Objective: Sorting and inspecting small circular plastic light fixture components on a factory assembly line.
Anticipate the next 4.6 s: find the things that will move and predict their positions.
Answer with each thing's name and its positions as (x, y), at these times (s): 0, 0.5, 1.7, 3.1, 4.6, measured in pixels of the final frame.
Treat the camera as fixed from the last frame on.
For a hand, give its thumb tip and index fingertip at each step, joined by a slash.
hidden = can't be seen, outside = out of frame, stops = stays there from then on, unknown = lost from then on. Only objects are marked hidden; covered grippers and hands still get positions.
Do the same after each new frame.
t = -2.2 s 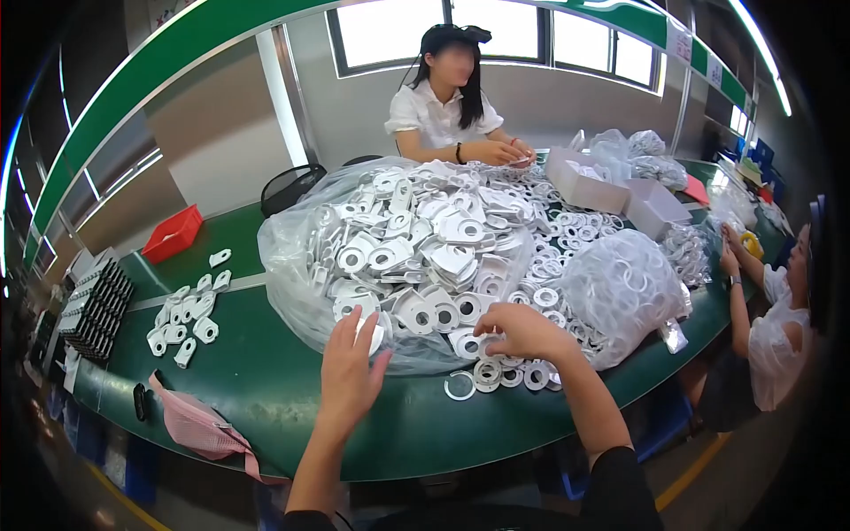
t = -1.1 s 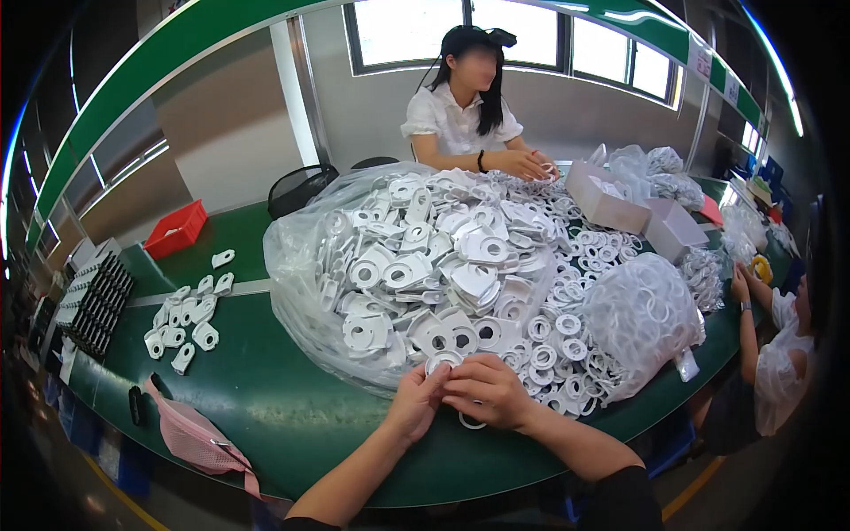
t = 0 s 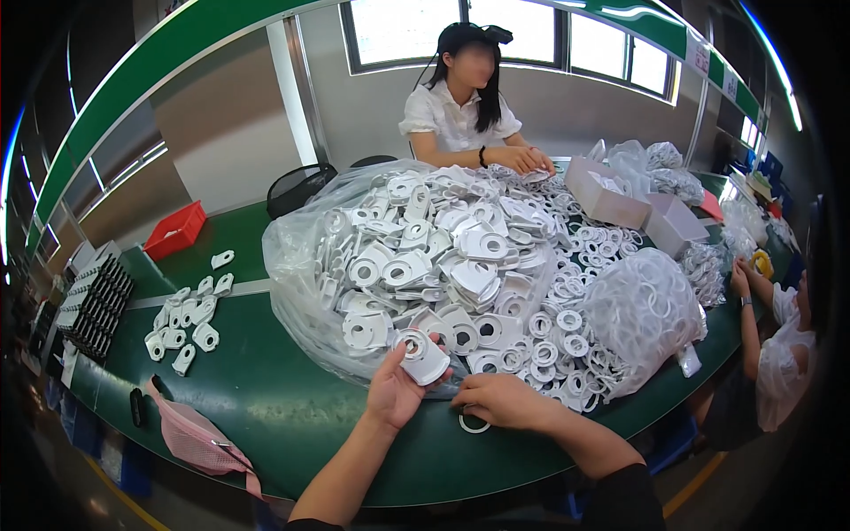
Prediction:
white plastic plate with round hole: (421, 357) (418, 357) (450, 368) (464, 385) (471, 382)
white plastic washer: (413, 346) (414, 346) (446, 357) (469, 379) (467, 380)
white C-shaped plastic ring: (474, 419) (462, 421) (470, 360) (472, 378) (467, 379)
left hand: (399, 344)/(420, 331) (410, 347)/(421, 336) (456, 382)/(455, 351) (467, 390)/(472, 374) (454, 376)/(464, 378)
right hand: (467, 416)/(463, 410) (464, 410)/(456, 405) (480, 357)/(476, 346) (475, 366)/(470, 363) (474, 366)/(464, 363)

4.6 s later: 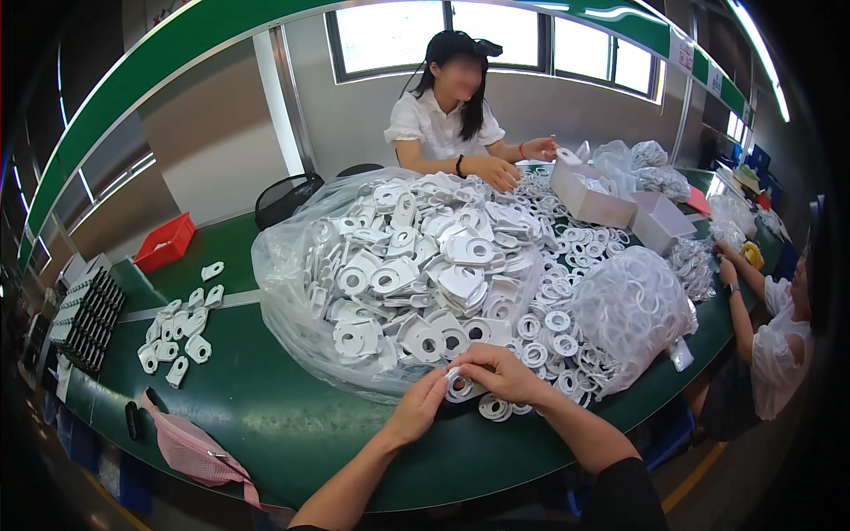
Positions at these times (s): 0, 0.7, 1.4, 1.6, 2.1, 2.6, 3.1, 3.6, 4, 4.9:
white plastic plate with round hole: (462, 385) (466, 386) (466, 390) (459, 380) (462, 371) (459, 376) (463, 387) (449, 368) (453, 371) (205, 351)
white plastic washer: (458, 384) (462, 386) (457, 389) (452, 380) (452, 369) (451, 375) (457, 388) (447, 359) (455, 360) hidden
white C-shaped plastic ring: (458, 382) (462, 384) (457, 389) (452, 380) (452, 369) (451, 375) (457, 388) (447, 359) (455, 360) hidden
left hand: (445, 380)/(456, 381) (451, 383)/(453, 387) (444, 378)/(447, 388) (434, 372)/(450, 377) (436, 373)/(449, 373) (435, 372)/(447, 372) (444, 379)/(441, 387) (449, 379)/(442, 364) (450, 385)/(440, 353) (299, 305)/(285, 291)
right hand: (465, 370)/(455, 367) (464, 374)/(457, 372) (461, 373)/(452, 373) (464, 366)/(450, 361) (466, 369)/(452, 350) (463, 374)/(450, 357) (461, 371)/(455, 367) (460, 361)/(457, 355) (456, 370)/(465, 357) (498, 416)/(487, 396)

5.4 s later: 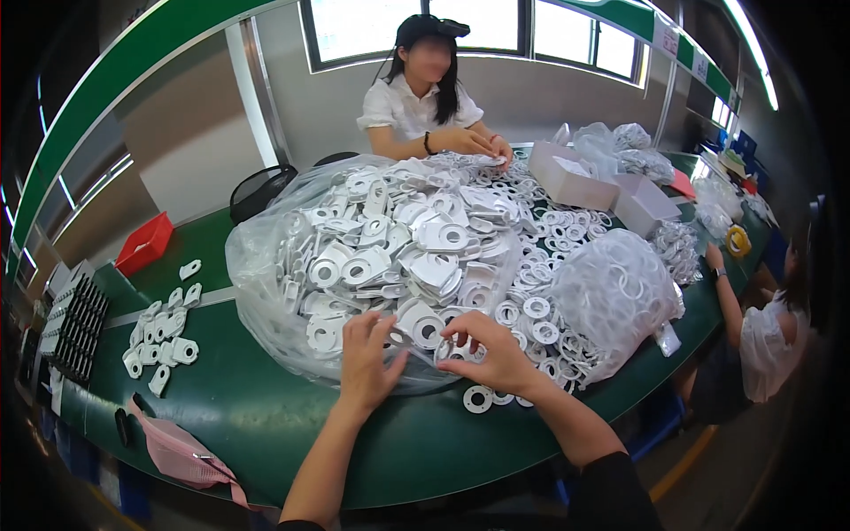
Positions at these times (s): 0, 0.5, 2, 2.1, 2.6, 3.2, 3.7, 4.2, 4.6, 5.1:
white plastic plate with round hole: (397, 340) (403, 343) (434, 388) (432, 390) (435, 383) (390, 354) (398, 365) (413, 375) stops
white plastic washer: (445, 350) (443, 344) (424, 376) (421, 376) (430, 376) (386, 344) (395, 356) (411, 364) (407, 363) (413, 366)
white C-shaped plastic ring: hidden hidden hidden hidden hidden hidden hidden hidden (454, 312) (472, 307)
left hand: (404, 356)/(399, 319) (394, 349)/(392, 331) (433, 377)/(462, 371) (433, 376)/(461, 369) (441, 375)/(456, 370) (388, 343)/(399, 340) (397, 359)/(406, 352) (408, 368)/(421, 359) stops
right hand: (444, 369)/(447, 339) (441, 363)/(442, 329) (562, 314)/(564, 272) (560, 317)/(555, 279) (588, 292)/(588, 267) (453, 360)/(438, 342) (479, 308)/(479, 294) (459, 340)/(449, 325) (474, 313)/(467, 304) (484, 307)/(480, 301)

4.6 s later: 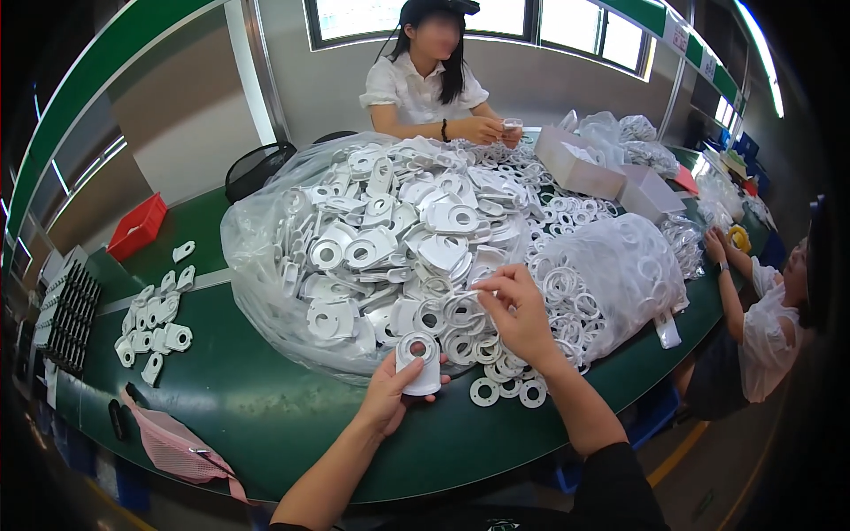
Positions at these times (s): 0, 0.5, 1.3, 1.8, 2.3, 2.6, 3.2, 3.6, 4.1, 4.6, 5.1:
white plastic plate with round hole: (418, 364) (425, 366) (412, 355) (388, 352) (436, 366) (437, 370) (441, 378) (438, 383) (431, 373) (440, 374) (444, 381)
white plastic washer: (417, 350) (423, 354) (409, 343) (386, 343) (437, 352) (438, 358) (435, 364) (432, 372) (415, 357) (421, 369) (430, 377)
white C-shaped plastic ring: (466, 297) (485, 293) (449, 322) (435, 335) (440, 345) (439, 355) (439, 363) (433, 371) (415, 357) (421, 369) (430, 377)
white C-shaped plastic ring: hidden hidden (462, 356) (454, 407) stops
left hand: (421, 360)/(428, 345) (422, 358)/(433, 347) (430, 366)/(418, 340) (419, 361)/(396, 341) (438, 382)/(433, 342) (440, 385)/(441, 348) (429, 379)/(429, 350) (417, 364)/(425, 366) (398, 356)/(406, 356) (390, 354)/(411, 361) (412, 361)/(411, 380)
right hand: (487, 299)/(480, 289) (497, 293)/(493, 287) (470, 326)/(457, 312) (442, 347)/(438, 316) (446, 342)/(441, 330) (443, 350)/(435, 336) (431, 352)/(429, 342) (434, 360)/(430, 354) (426, 340)/(423, 342) (426, 354)/(420, 351) (429, 362)/(429, 360)

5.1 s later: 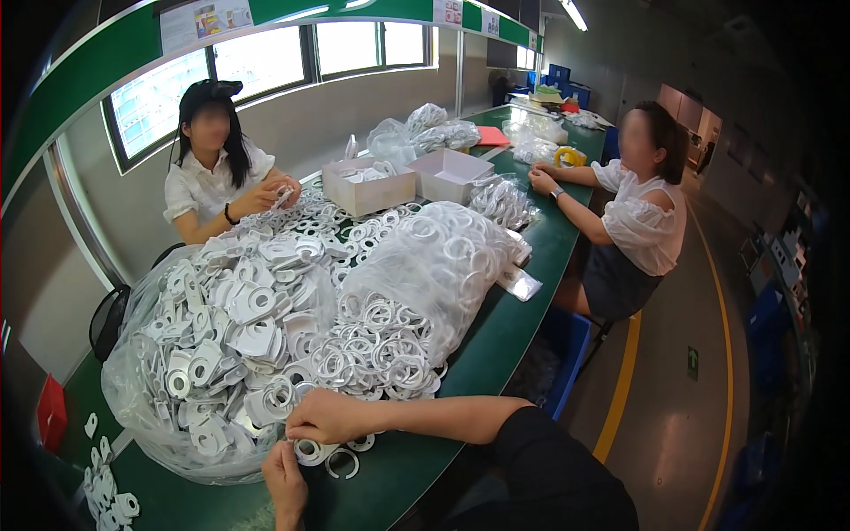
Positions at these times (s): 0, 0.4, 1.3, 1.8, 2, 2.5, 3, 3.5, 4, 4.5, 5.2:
white plastic plate with round hole: (312, 449) (278, 439) (248, 435) (124, 509) stops
white plastic plate with round hole: (211, 439) (211, 439) (211, 439) (211, 439) (212, 433) (192, 428) (299, 452) (246, 441) (252, 439) (274, 437) (307, 451)
white plastic washer: (308, 449) (266, 434) hidden hidden hidden hidden hidden hidden hidden hidden hidden
white plastic washer: hidden hidden hidden (361, 439) (362, 435) (326, 429) (288, 445) (236, 436) (244, 433) (272, 426) (308, 435)
white C-shaped plastic ring: (308, 449) (266, 434) hidden hidden hidden hidden hidden hidden hidden hidden hidden
white C-shaped plastic ring: (341, 463) (341, 463) (341, 463) (341, 463) (341, 463) (341, 463) (341, 463) (345, 464) (353, 470) (313, 457) (310, 431)
left hand: (286, 443)/(299, 458) (274, 445)/(261, 431) (239, 444)/(236, 433) (177, 446)/(155, 433) (232, 440)/(201, 418) (205, 444)/(195, 439) (280, 436)/(286, 420) (238, 437)/(231, 412) (265, 440)/(251, 413) (290, 445)/(276, 418) (320, 449)/(311, 418)
right hand: (295, 438)/(297, 436) (276, 428)/(276, 427) (297, 414)/(295, 411) (330, 428)/(324, 421) (377, 438)/(366, 426) (336, 429)/(332, 421) (301, 434)/(287, 425) (337, 486)/(351, 461) (344, 488)/(355, 467) (305, 443)/(300, 439) (310, 427)/(295, 428)

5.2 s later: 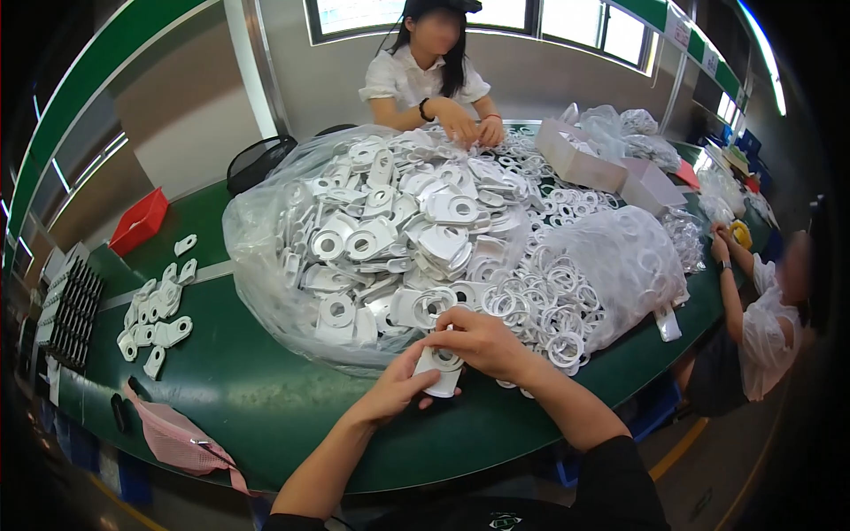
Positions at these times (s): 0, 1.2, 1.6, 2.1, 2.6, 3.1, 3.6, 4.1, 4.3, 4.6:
white plastic plate with round hole: (440, 370) (447, 342) (448, 371) (426, 382) (425, 357) (274, 289) (168, 307) stops
white plastic plate with round hole: (371, 239) (371, 239) (371, 239) (371, 239) (371, 239) (371, 239) (371, 239) (368, 237) (359, 240) (393, 352)
white plastic washer: (445, 356) (409, 328) (437, 365) (429, 358) (448, 330) hidden hidden hidden hidden hidden
white C-shaped plastic ring: (446, 352) (403, 327) (436, 364) (432, 356) (453, 325) hidden hidden hidden hidden hidden
left hand: (445, 374)/(450, 340) (391, 342)/(395, 327) (421, 349)/(430, 360) (421, 342)/(421, 345) (445, 361)/(435, 331) (281, 292)/(283, 295) (282, 272)/(274, 258) (364, 250)/(346, 239) (362, 259)/(353, 258) (378, 333)/(401, 324)
right hand: (448, 349)/(434, 342) (426, 329)/(420, 329) (437, 349)/(432, 346) (441, 353)/(436, 347) (444, 340)/(456, 326) (464, 343)/(456, 323) (494, 371)/(509, 355) (488, 371)/(507, 354) (494, 373)/(510, 355) (498, 378)/(513, 365)

